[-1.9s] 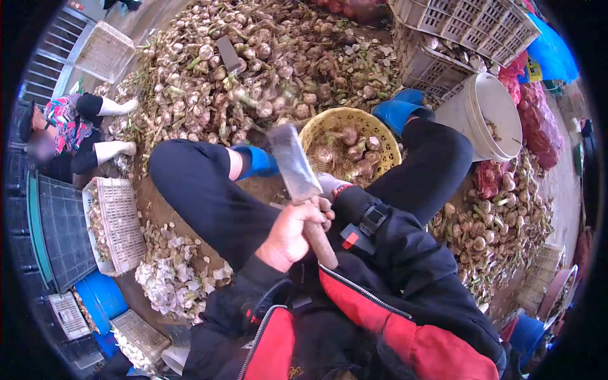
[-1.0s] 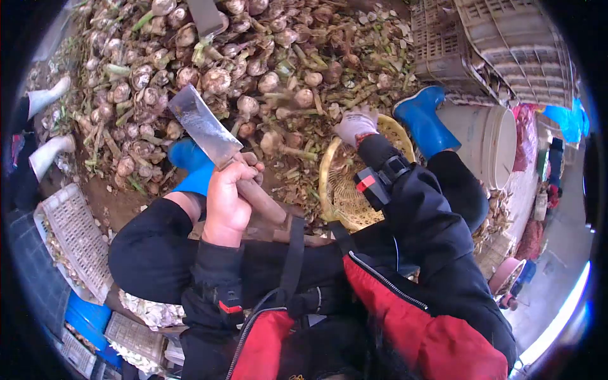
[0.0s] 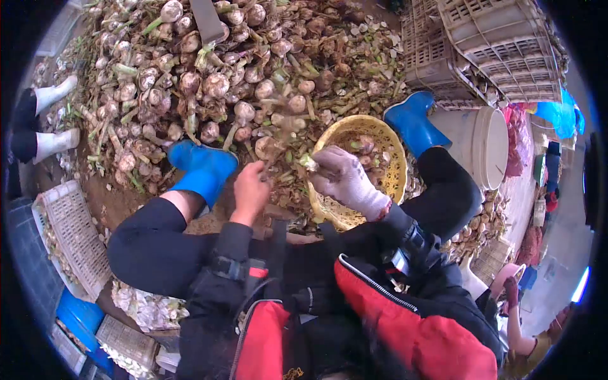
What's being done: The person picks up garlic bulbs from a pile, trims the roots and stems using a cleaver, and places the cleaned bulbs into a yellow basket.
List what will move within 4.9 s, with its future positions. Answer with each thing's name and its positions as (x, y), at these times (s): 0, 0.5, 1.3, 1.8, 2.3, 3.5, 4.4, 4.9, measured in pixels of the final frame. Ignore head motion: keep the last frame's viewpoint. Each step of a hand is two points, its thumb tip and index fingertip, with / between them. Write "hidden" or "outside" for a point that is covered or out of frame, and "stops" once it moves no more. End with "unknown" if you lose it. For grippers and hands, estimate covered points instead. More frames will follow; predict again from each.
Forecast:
cleaver with wooden handle: (270, 163) (326, 182) (230, 130) (302, 151) (321, 177) (253, 122) (327, 172) (252, 128)
garlic bulb: (266, 147) (266, 147) (268, 156) (299, 142) (320, 155) hidden hidden hidden
garlic bulb: (297, 104) (297, 104) (297, 104) (297, 104) (297, 104) (296, 104) (321, 151) hidden
left hand: (270, 179)/(272, 166) (296, 186)/(302, 171) (255, 161)/(251, 156) (270, 164)/(268, 154) (282, 180)/(283, 171) (266, 156)/(261, 151) (297, 175)/(295, 167) (270, 160)/(268, 154)
right hand: (312, 181)/(310, 160) (315, 190)/(315, 156) (272, 164)/(268, 136) (291, 169)/(285, 136) (310, 189)/(317, 140) (285, 117)/(287, 105) (312, 176)/(315, 140) (310, 147)/(314, 123)

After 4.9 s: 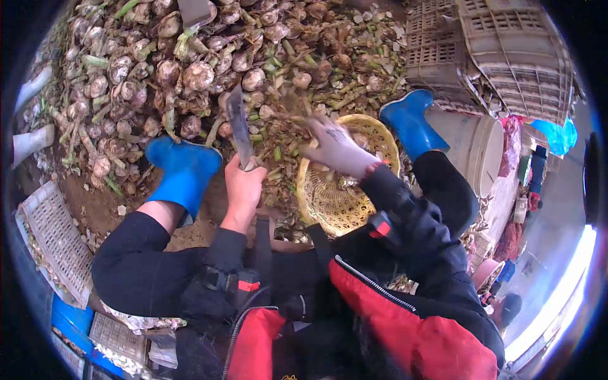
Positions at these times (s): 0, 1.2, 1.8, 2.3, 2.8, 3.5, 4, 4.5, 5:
cleaver with wooden handle: (240, 131) (257, 135) (252, 132) (251, 137) (313, 178) (298, 164) (184, 137) (248, 137) (274, 179)
garlic bulb: (302, 80) (302, 80) (302, 80) (266, 121) (297, 155) (302, 154) hidden hidden hidden
garlic bulb: (226, 102) (226, 102) (226, 102) (226, 102) (226, 102) (226, 102) (225, 102) (270, 139) (306, 161)
left hand: (261, 169)/(259, 163) (278, 177)/(276, 171) (275, 173)/(272, 165) (253, 159)/(249, 152) (273, 189)/(273, 178) (277, 178)/(275, 166) (226, 160)/(217, 152) (225, 163)/(220, 154) (280, 187)/(288, 166)
right hand: (306, 153)/(310, 125) (307, 153)/(310, 131) (312, 105)/(320, 96) (279, 140)/(270, 107) (295, 191)/(294, 142) (288, 160)/(284, 157) (227, 122)/(220, 110) (255, 148)/(249, 134) (302, 192)/(299, 153)

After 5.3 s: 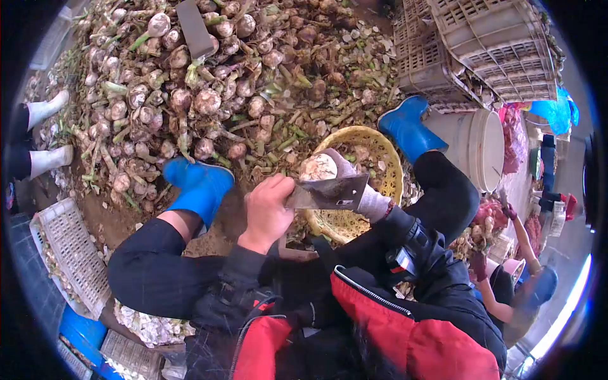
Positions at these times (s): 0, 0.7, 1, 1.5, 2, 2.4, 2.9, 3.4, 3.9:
cleaver with wooden handle: (325, 194) (242, 138) (273, 133) (333, 197) (262, 137) (281, 173) (283, 123) (341, 187) (271, 128)
garlic bulb: (317, 168) (332, 163) hidden hidden hidden hidden hidden hidden hidden
garlic bulb: (237, 150) (233, 144) (277, 147) (321, 169) (309, 179) (321, 188) hidden hidden hidden
garlic bulb: hidden hidden hidden hidden hidden hidden (291, 130) (331, 162) (312, 166)
left hand: (289, 200)/(289, 191) (245, 148)/(240, 139) (280, 149)/(275, 141) (296, 199)/(299, 183) (287, 181)/(294, 169) (281, 181)/(279, 172) (290, 135)/(285, 129) (303, 185)/(305, 178) (302, 176)/(305, 159)
right hand: (310, 201)/(313, 155) (333, 182)/(340, 148) (304, 167)/(312, 140) (313, 199)/(312, 155) (306, 189)/(307, 147) (320, 183)/(311, 171) (326, 144)/(316, 142) (322, 187)/(325, 152) (314, 176)/(317, 143)

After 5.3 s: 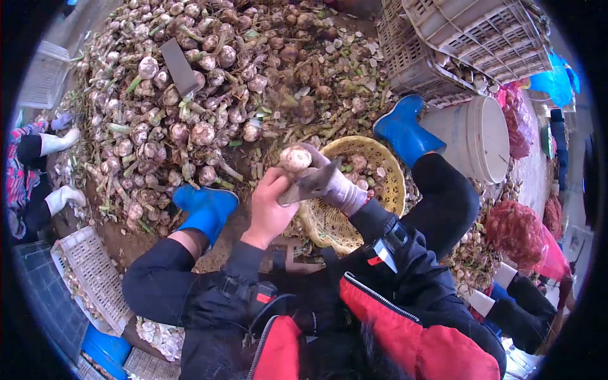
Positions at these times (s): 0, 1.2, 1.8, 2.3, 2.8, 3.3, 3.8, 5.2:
cleaver with wooden handle: (308, 185) (269, 161) (219, 117) (299, 189) (310, 202) (263, 180) (277, 175) (310, 229)
garlic bulb: (295, 159) (295, 186) hidden hidden hidden hidden hidden hidden
large garlic bulb: (202, 134) (202, 134) (196, 134) (290, 163) (301, 183) (311, 199) (313, 201) hidden
left hand: (292, 194)/(291, 180) (284, 198)/(289, 181) (213, 140)/(207, 130) (266, 193)/(264, 181) (274, 208)/(271, 199) (259, 198)/(262, 186) (262, 196)/(261, 184) (324, 259)/(322, 257)
right hand: (293, 175)/(286, 147) (294, 193)/(294, 163) (305, 183)/(310, 160) (286, 195)/(289, 144) (300, 213)/(303, 172) (300, 209)/(306, 173) (300, 198)/(297, 190) (317, 251)/(318, 231)

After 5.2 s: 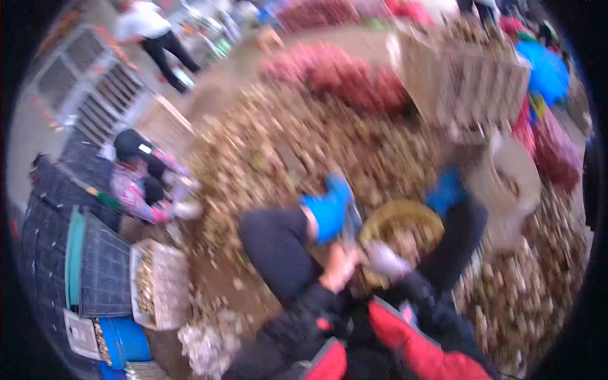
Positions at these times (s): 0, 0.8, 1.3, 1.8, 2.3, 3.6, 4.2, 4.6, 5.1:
cleaver with wooden handle: (351, 228) (344, 243) (342, 219) (344, 233) (335, 212) (372, 238) (348, 225) (349, 221) (341, 216)
left hand: (359, 253)/(358, 252) (355, 266)/(354, 262) (356, 245)/(355, 242) (355, 256)/(354, 254) (350, 234)/(348, 233) (349, 239)/(349, 230) (347, 240)/(347, 235) (351, 240)/(351, 237) (342, 224)/(342, 219)
right hand: (361, 264)/(364, 253) (351, 273)/(352, 263) (357, 265)/(359, 256) (354, 267)/(357, 259) (353, 262)/(356, 253) (355, 232)/(362, 213) (363, 232)/(370, 215) (361, 209)/(363, 205) (368, 220)/(376, 212)

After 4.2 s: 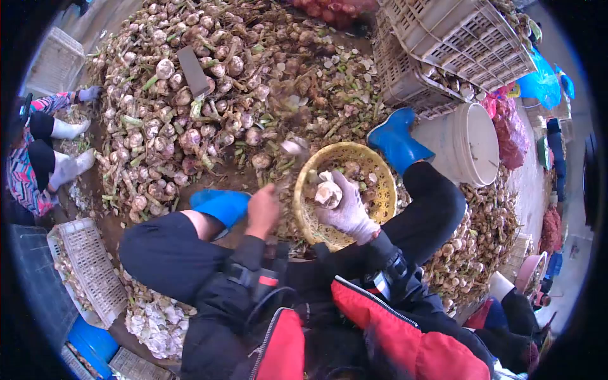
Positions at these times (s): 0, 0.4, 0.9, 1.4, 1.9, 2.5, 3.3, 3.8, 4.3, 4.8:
cleaver with wooden handle: (283, 179) (286, 176) (265, 152) (318, 192) (315, 193) (312, 181) (281, 161) (303, 180) (313, 189) (293, 180)
garlic bulb: (328, 194) (315, 177) (321, 170) hidden hidden hidden hidden hidden hidden hidden
garlic bulb: (260, 161) (260, 161) (262, 155) (316, 168) (312, 176) (318, 178) hidden hidden hidden hidden
garlic bulb: hidden hidden hidden hidden hidden hidden (292, 154) (302, 164) (310, 169) (312, 194)
left hand: (283, 202)/(283, 194) (292, 205)/(290, 199) (268, 163)/(266, 155) (292, 191)/(292, 183) (289, 196)/(287, 189) (287, 191)/(289, 179) (275, 176)/(271, 166) (277, 190)/(275, 181) (284, 191)/(283, 183) (290, 193)/(294, 176)
right hand: (315, 206)/(324, 179) (316, 176)/(313, 162) (315, 179)/(323, 161) (305, 195)/(313, 157) (310, 201)/(314, 175) (308, 191)/(307, 186) (306, 179)/(298, 146) (304, 190)/(298, 160) (302, 195)/(310, 160) (304, 178)/(302, 172)

